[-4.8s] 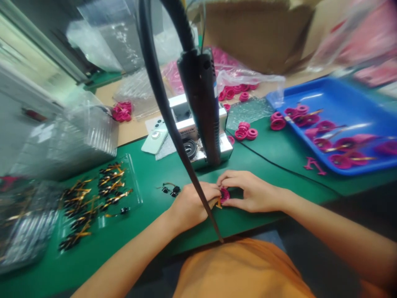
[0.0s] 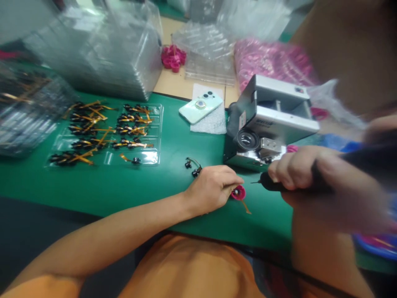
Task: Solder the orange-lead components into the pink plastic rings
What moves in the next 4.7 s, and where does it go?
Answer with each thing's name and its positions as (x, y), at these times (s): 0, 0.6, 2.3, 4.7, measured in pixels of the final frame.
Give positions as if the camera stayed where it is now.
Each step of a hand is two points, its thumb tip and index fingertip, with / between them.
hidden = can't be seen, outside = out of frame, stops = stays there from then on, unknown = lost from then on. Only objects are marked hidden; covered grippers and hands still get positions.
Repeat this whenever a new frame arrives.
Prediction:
black electric screwdriver: (341, 172) (333, 184) (323, 157) (339, 117)
left hand: (241, 183)/(245, 185) (244, 188)/(241, 188) (232, 200)/(231, 188) (250, 205)/(255, 204)
right hand: (320, 154)/(309, 193) (357, 224)/(302, 215) (293, 173)/(330, 163) (280, 186)/(267, 192)

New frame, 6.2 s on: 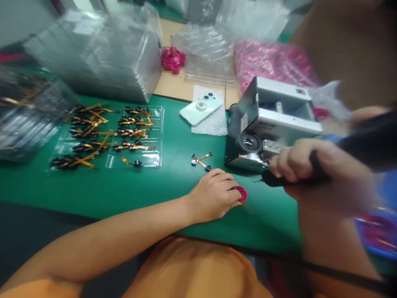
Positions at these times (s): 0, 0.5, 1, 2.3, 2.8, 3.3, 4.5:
black electric screwdriver: hidden hidden (327, 191) (310, 190) hidden hidden hidden
left hand: (243, 201)/(238, 197) (241, 199)/(241, 198) (246, 193)/(244, 195) (238, 199)/(233, 197) (241, 201)/(235, 197) (243, 202)/(245, 184) (243, 202)/(245, 182)

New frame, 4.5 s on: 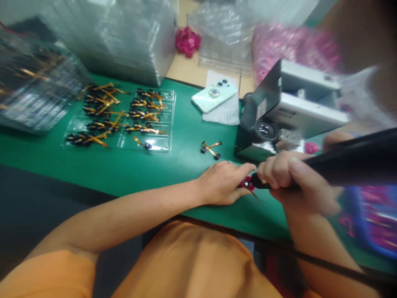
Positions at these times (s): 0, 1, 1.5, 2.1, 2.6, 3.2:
pink plastic ring: hidden hidden hidden (306, 153) (307, 153) (247, 191)
black component with orange lead: hidden (232, 170) (221, 194) (210, 184) (215, 195) (245, 197)
left hand: (250, 191)/(254, 173) (227, 179)/(228, 179) (217, 185)/(217, 189) (211, 179)/(217, 181) (212, 180)/(215, 184) (252, 192)/(255, 195)

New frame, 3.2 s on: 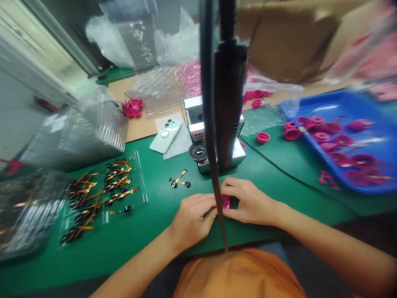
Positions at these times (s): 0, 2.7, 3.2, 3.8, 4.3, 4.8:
black electric screwdriver: (228, 103) (252, 157) (263, 146) (255, 112) (246, 173) (243, 173)
pink plastic ring: (225, 202) (220, 193) (223, 198) stops
black component with orange lead: (216, 214) (229, 203) (233, 211) stops
left hand: (220, 205)/(224, 207) (224, 200)/(223, 197) (225, 203)/(225, 202) (226, 205)/(224, 203) (227, 204)/(221, 188) (226, 204)/(221, 187)
right hand: (216, 208)/(223, 206) (199, 177)/(226, 188) (209, 148)/(239, 169) (186, 138)/(223, 153) (196, 185)/(221, 205) (194, 188)/(223, 204)

